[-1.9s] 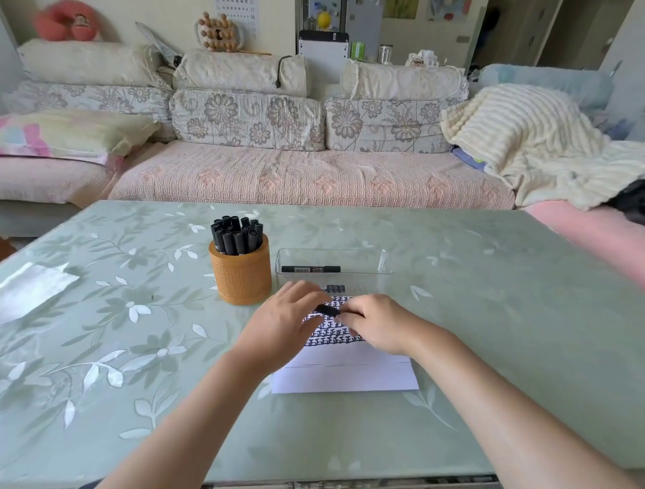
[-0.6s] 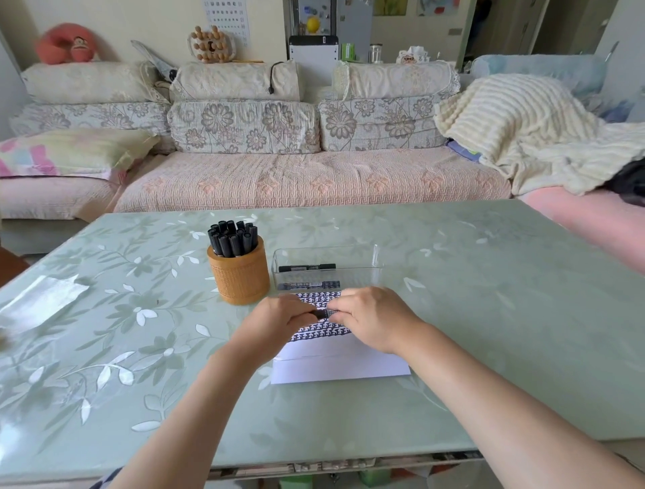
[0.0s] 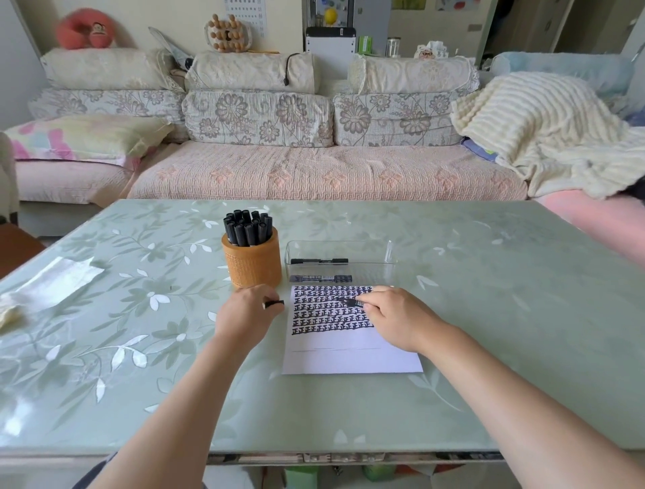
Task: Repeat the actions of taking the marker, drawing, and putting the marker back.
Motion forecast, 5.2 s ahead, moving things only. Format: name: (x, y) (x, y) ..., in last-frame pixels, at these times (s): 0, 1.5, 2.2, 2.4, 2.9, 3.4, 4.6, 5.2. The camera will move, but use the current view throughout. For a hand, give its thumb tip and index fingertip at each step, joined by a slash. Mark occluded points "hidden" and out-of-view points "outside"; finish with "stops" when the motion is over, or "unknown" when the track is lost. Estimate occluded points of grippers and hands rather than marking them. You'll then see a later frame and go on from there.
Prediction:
black marker: (355, 302) (412, 313) (412, 317) (412, 316) (413, 314) (395, 292) (330, 282) (323, 293)
black marker cap: (274, 302) (278, 293) (278, 293) (278, 293) (278, 293) (278, 293) (292, 285) (302, 293)
left hand: (282, 299)/(278, 297) (375, 348)/(377, 342) (375, 346)/(377, 340) (374, 346)/(377, 340) (375, 346)/(376, 341) (341, 309)/(345, 307) (295, 288)/(299, 283) (302, 290)/(307, 292)
right hand: (370, 302)/(359, 304) (384, 316)/(397, 317) (386, 322)/(397, 322) (388, 321)/(398, 320) (387, 322)/(398, 321) (371, 296)/(365, 291) (338, 283)/(329, 278) (328, 301)/(324, 288)

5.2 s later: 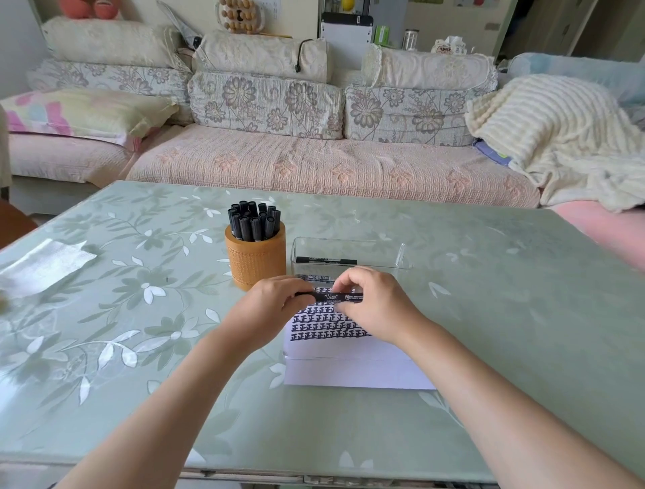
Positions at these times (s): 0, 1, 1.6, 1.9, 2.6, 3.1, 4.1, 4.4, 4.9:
black marker: (333, 297) (311, 234) (272, 208) (274, 220) hidden hidden hidden hidden hidden
black marker: (326, 261) (326, 261) (326, 261) (326, 261) (326, 261) (326, 263) (327, 285) (333, 291) (357, 294)
black marker cap: (310, 296) (301, 211) (272, 190) (276, 204) hidden hidden hidden hidden hidden
black marker cap: (349, 262) hidden hidden hidden hidden hidden (342, 282) (358, 286) (345, 285)
left hand: (310, 293)/(315, 295) (241, 219)/(240, 204) (259, 228)/(235, 199) (260, 227)/(237, 192) (245, 229)/(239, 204) (291, 296)/(299, 286) (300, 294)/(306, 278) (304, 300)/(312, 294) (311, 306)/(316, 306)
right hand: (337, 306)/(334, 292) (308, 233)/(303, 229) (272, 214)/(271, 182) (278, 210)/(272, 194) (316, 236)/(303, 233) (330, 260)/(323, 252) (332, 291)/(321, 277) (333, 303)/(334, 287) (355, 298)/(342, 302)

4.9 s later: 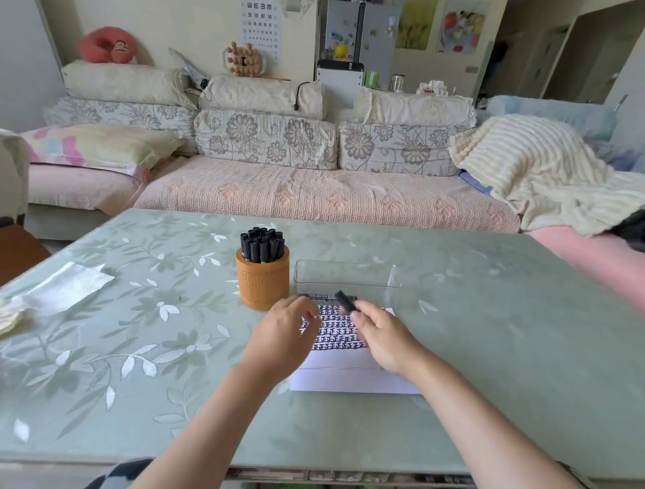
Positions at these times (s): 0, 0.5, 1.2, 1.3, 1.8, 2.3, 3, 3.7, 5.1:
black marker: (354, 310) (350, 336) (349, 329) (363, 324) (380, 313) (418, 321) (421, 335) (423, 337) (369, 318)
black marker cap: (344, 299) (337, 334) (327, 324) (310, 315) (285, 321) stops
left hand: (315, 318)/(318, 319) (338, 336)/(340, 331) (328, 325)/(322, 329) (312, 314)/(311, 319) (287, 318)/(288, 314) (373, 352)/(375, 348) (379, 367)/(382, 362) (379, 367)/(381, 362) (289, 326)/(289, 312)
right hand: (353, 311)/(341, 316) (353, 339)/(362, 352) (357, 330)/(370, 339) (365, 325)/(365, 329) (384, 320)/(366, 311) (402, 319)/(400, 317) (394, 339)/(408, 342) (399, 340)/(410, 342) (364, 318)/(352, 315)

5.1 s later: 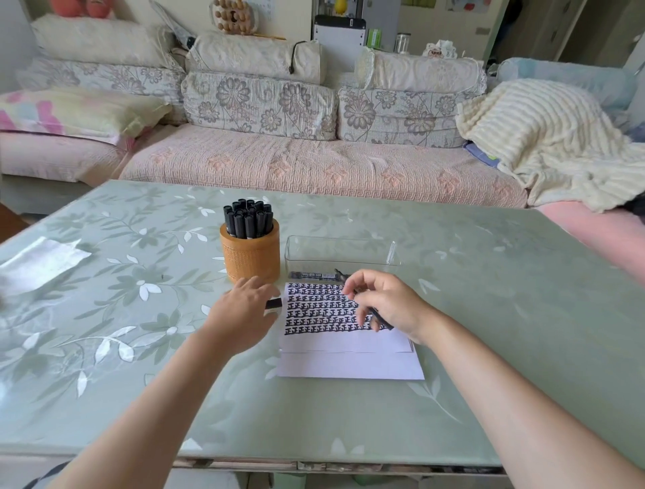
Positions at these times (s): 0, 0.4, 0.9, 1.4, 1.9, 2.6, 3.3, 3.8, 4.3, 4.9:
black marker: (365, 300) (342, 291) (322, 292) (312, 295) (294, 264) (282, 199) hidden hidden hidden hidden
black marker: (316, 275) (316, 275) (316, 275) (316, 275) (316, 275) (316, 275) (316, 275) (316, 275) (310, 247) (322, 267)
black marker cap: (273, 303) (282, 292) (289, 291) (291, 293) (272, 259) (286, 181) hidden hidden hidden hidden
black marker cap: (345, 278) (345, 278) (345, 278) (345, 278) (345, 278) (345, 278) (345, 278) hidden hidden (352, 263)
left hand: (278, 308)/(279, 292) (286, 295)/(289, 289) (290, 294)/(298, 286) (289, 292)/(297, 293) (276, 265)/(280, 252) (264, 225)/(243, 187) (253, 205)/(247, 189) (251, 206)/(255, 197) (262, 212)/(265, 201) (296, 269)/(299, 264)
right hand: (360, 299)/(347, 296) (343, 297)/(334, 287) (330, 296)/(320, 289) (312, 303)/(308, 292) (303, 268)/(291, 262) (280, 201)/(282, 198) (290, 220)/(279, 210) (298, 246)/(320, 273) (310, 239)/(305, 239) (330, 277)/(330, 260)

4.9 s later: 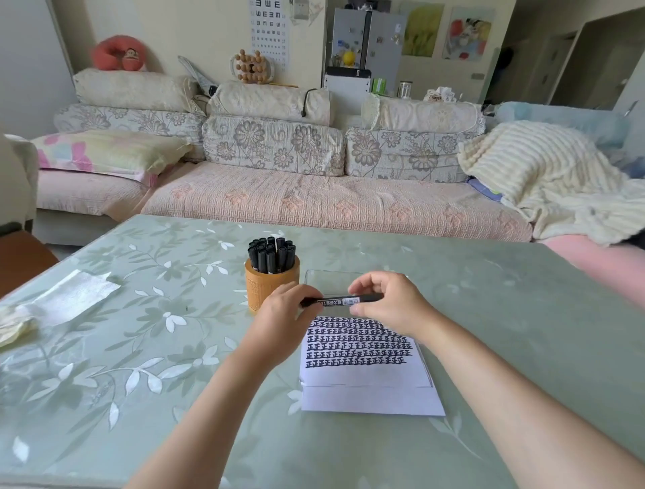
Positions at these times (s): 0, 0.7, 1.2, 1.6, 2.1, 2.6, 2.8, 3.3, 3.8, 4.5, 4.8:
black marker: (342, 300) (370, 329) (365, 342) (365, 345) (391, 334) (429, 333) (440, 333) (446, 350) (445, 354) (445, 356) (455, 348)
black marker cap: (371, 297) (352, 321) (349, 341) (336, 341) (297, 334) stops
left hand: (319, 303)/(322, 298) (351, 332)/(358, 310) (349, 340)/(343, 349) (341, 346)/(343, 344) (299, 327)/(296, 327) (377, 355)/(378, 354) (409, 392)/(411, 381) stops
right hand: (351, 311)/(351, 294) (368, 327)/(375, 342) (367, 343)/(372, 347) (367, 342)/(379, 355) (397, 336)/(379, 314) (411, 340)/(407, 331) (419, 333)/(416, 326) (419, 354)/(434, 357) (419, 357)/(433, 356) (419, 362)/(431, 361) (426, 354)/(438, 354)

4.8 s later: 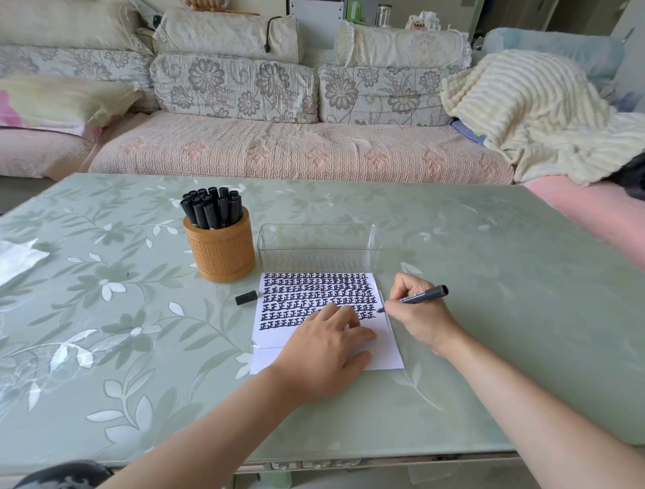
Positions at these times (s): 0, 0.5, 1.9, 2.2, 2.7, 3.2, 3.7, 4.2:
black marker: (416, 298) (373, 276) (302, 287) (291, 284) (277, 245) (253, 182) (235, 199) hidden
black marker cap: (246, 297) (246, 297) (271, 288) (269, 284) (254, 239) (257, 163) (225, 189) hidden
left hand: (369, 351)/(375, 335) (309, 300)/(316, 291) (273, 286)/(282, 283) (265, 282)/(273, 282) (231, 225)/(232, 207) (215, 213)/(176, 175) (216, 209)/(196, 175) (211, 203)/(208, 181)
right hand: (388, 306)/(400, 306) (360, 278)/(339, 266) (306, 296)/(298, 280) (292, 290)/(294, 294) (277, 251)/(267, 241) (253, 183)/(253, 171) (236, 185)/(230, 185) (226, 212)/(222, 177)

